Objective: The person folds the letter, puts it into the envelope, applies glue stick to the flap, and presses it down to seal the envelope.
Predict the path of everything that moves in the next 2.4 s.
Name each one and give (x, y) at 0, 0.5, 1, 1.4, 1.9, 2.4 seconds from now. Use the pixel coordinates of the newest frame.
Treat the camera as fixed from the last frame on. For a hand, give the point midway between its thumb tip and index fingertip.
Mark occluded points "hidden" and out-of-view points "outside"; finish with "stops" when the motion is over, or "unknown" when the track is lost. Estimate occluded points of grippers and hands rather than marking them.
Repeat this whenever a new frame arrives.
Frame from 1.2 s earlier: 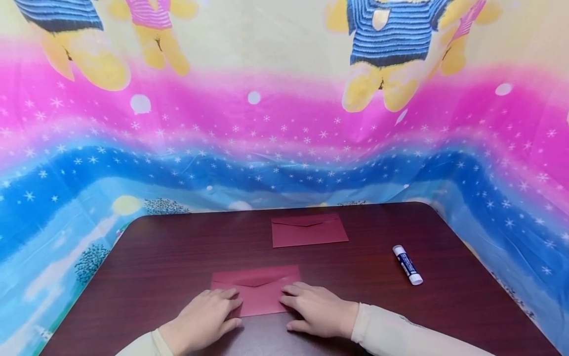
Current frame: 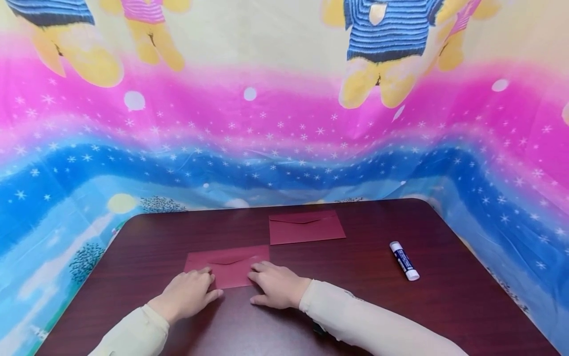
red envelope: (227, 268) (227, 256) (229, 244) (230, 239) (230, 234) hidden
left hand: (218, 293) (219, 276) (221, 261) (221, 254) (221, 249) unknown
right hand: (251, 289) (249, 277) (250, 263) (249, 257) (249, 252) unknown

